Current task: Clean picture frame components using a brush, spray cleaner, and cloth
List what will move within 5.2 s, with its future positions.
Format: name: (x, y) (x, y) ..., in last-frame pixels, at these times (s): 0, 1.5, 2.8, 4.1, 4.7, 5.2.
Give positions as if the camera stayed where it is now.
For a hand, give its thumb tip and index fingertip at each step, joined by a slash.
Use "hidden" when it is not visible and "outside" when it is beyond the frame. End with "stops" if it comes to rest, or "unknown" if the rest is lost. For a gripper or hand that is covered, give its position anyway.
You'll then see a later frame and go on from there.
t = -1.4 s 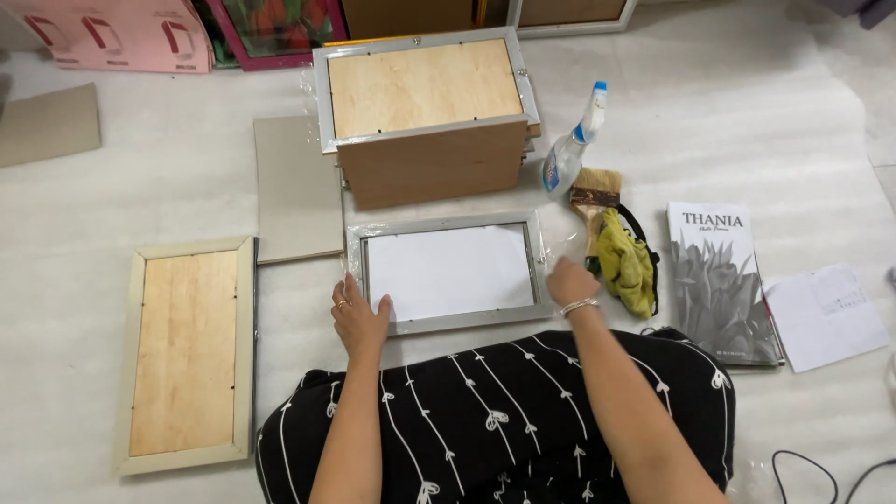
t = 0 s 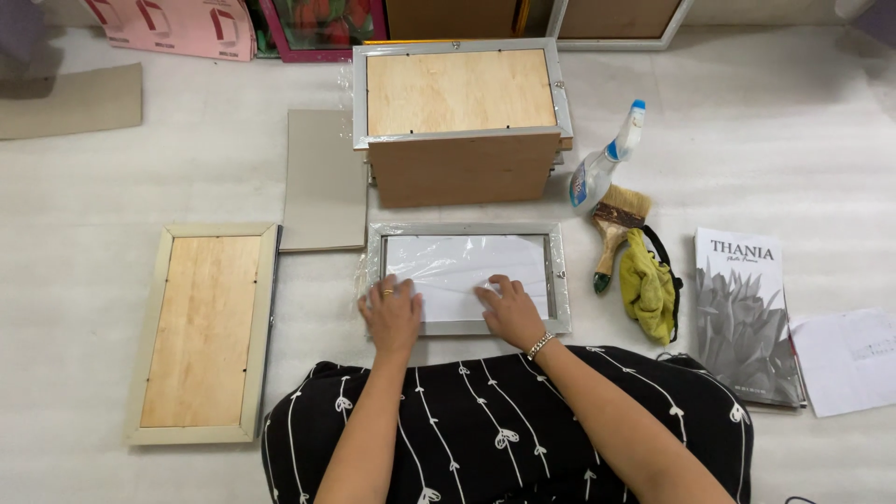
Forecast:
plywood backing board: (463, 169) (497, 256) (518, 283) (479, 276) (472, 274) (468, 273)
left hand: (418, 297)/(408, 285) (360, 272)/(395, 269) (411, 293)/(415, 282) (415, 294)/(393, 270) (413, 292)/(399, 265) (442, 306)/(434, 277)
right hand: (488, 311)/(477, 289) (533, 270)/(518, 270) (587, 255)/(596, 251) (547, 253)/(566, 247) (546, 266)/(556, 246) (542, 318)/(540, 264)

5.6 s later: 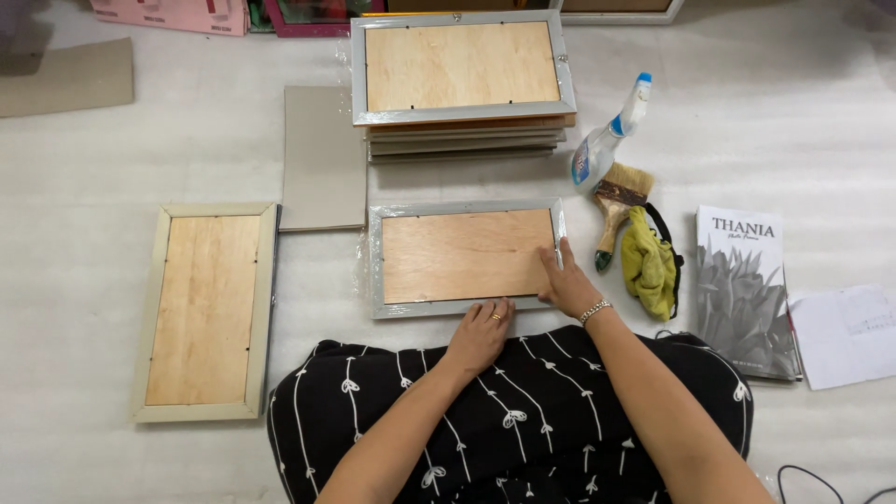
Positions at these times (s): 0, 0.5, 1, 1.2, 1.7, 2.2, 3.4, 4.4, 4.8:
left hand: (500, 331)/(513, 303) (495, 331)/(514, 300) (487, 322)/(494, 291) (488, 314)/(488, 287) (524, 293)/(521, 289) (523, 289)/(523, 291) (425, 237)/(422, 223) (398, 267)/(391, 269) (399, 269)/(392, 270)
right hand: (540, 296)/(543, 245) (530, 291)/(536, 259) (552, 267)/(558, 252) (553, 265)/(556, 255) (551, 258)/(554, 257) (511, 230)/(507, 211) (434, 309)/(440, 301) (516, 291)/(515, 280) (555, 250)/(572, 245)

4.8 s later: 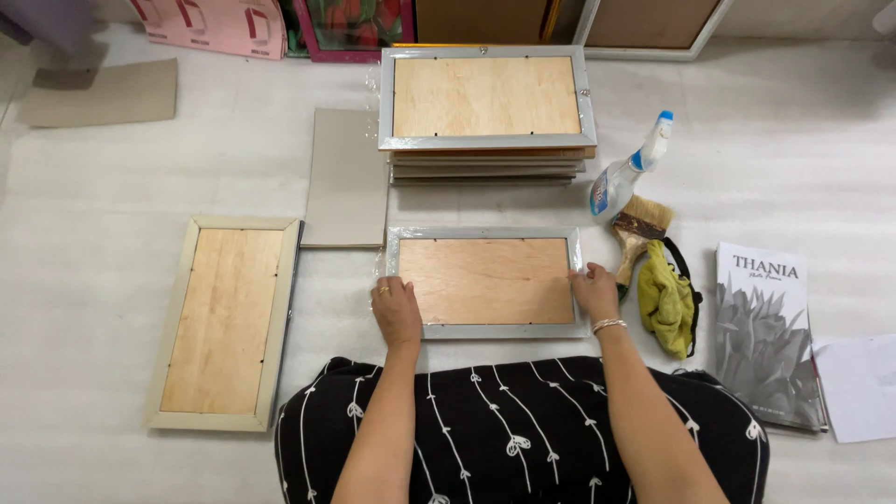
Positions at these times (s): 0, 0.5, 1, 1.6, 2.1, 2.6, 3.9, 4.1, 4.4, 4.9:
gold picture frame with silver back: (484, 281) (488, 260) (494, 249) (482, 279) stops
wide wooden paintbrush: (636, 235) (636, 235) (636, 235) (633, 233) (649, 252) (583, 264) (458, 231) (436, 274) (421, 250) (416, 228)
left hand: (409, 284)/(403, 284) (387, 266)/(381, 256) (359, 250)/(375, 239) (383, 283)/(358, 273) (390, 279)/(375, 266) (390, 276)/(362, 269) (380, 277)/(359, 269) stops
right hand: (569, 273)/(586, 268) (605, 233)/(608, 236) (616, 245)/(604, 235) (611, 278)/(627, 272) (674, 250)/(695, 234) (586, 261)/(597, 264) (456, 231)/(469, 228) (426, 266)/(444, 268) (411, 242)/(428, 245) (400, 227)/(411, 222)

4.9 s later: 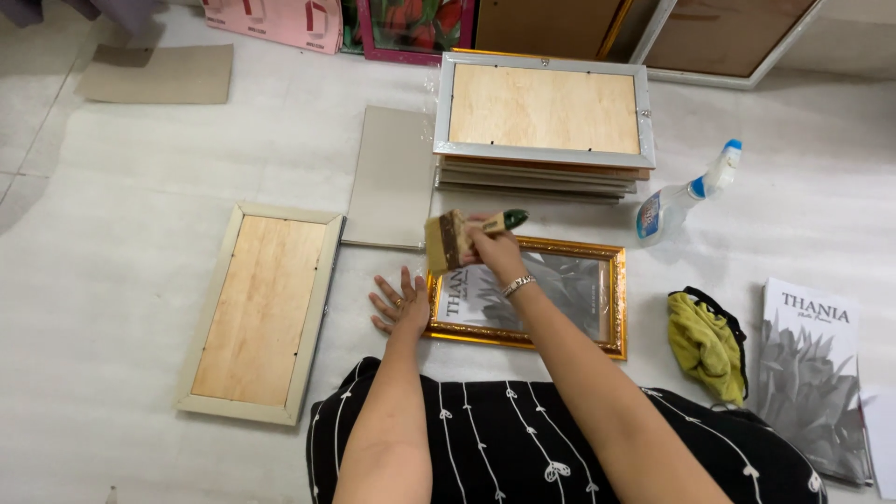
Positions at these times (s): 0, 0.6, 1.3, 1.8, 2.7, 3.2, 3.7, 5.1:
wide wooden paintbrush: (468, 235) (606, 276) (625, 310) (455, 317) (600, 255) (521, 262) (469, 287) (677, 293)
right hand: (454, 234)/(462, 229) (590, 275)/(601, 271) (614, 304)/(627, 306) (447, 318)/(446, 302) (591, 250)/(601, 253) (525, 260)/(532, 261) (468, 281)/(471, 277) (689, 171)/(720, 175)

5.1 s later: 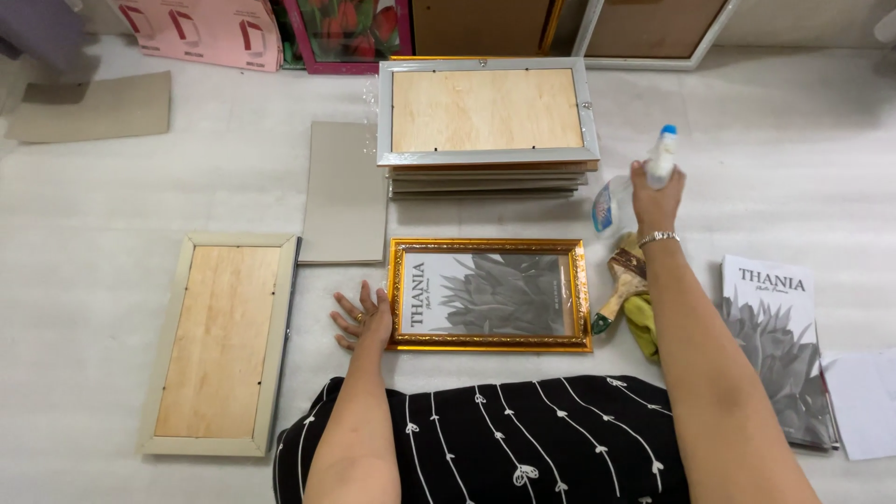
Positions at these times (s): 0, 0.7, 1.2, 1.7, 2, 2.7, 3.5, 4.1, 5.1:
clear spray bottle with blue nozzle: (633, 189) (603, 320) (630, 198) stops
yellow-green cloth with black trim: (643, 325) (643, 325) (643, 325) (664, 338) (743, 335) (460, 316) (460, 275) (436, 261) (553, 307)
right hand: (631, 162)/(661, 162) (555, 299)/(568, 305) (640, 172)/(663, 162) (636, 325)/(674, 294) (702, 300)/(702, 305) (436, 334)/(429, 314) (451, 275)/(444, 255) (414, 264)/(413, 234) (548, 299)/(557, 283)

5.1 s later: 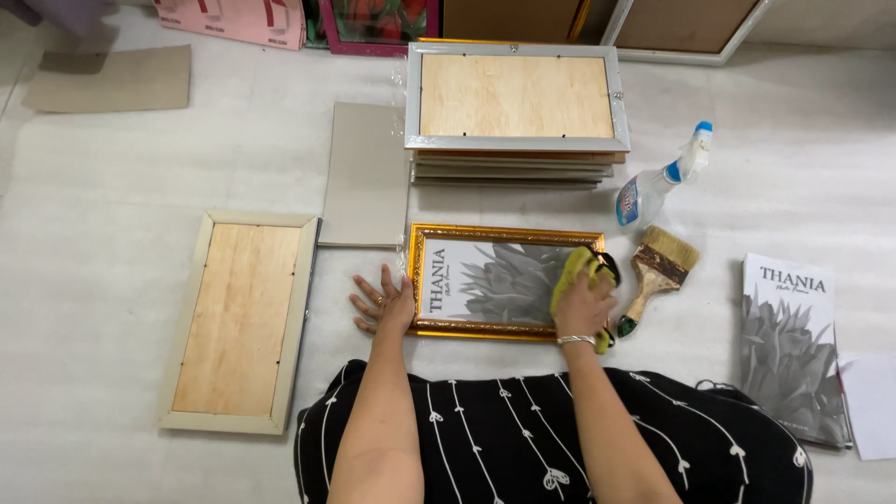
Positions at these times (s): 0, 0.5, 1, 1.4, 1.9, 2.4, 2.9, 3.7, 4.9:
yellow-green cloth with black trim: (585, 294) (505, 306) (449, 305) (603, 251) (538, 247) (472, 241) (464, 269) (581, 279) (538, 263)
right hand: (575, 287)/(585, 271) (491, 318)/(476, 296) (432, 321)/(418, 300) (591, 251)/(590, 232) (523, 257)/(520, 240) (459, 251)/(456, 243) (454, 292)/(437, 276) (572, 283)/(564, 259) (538, 264)/(523, 242)

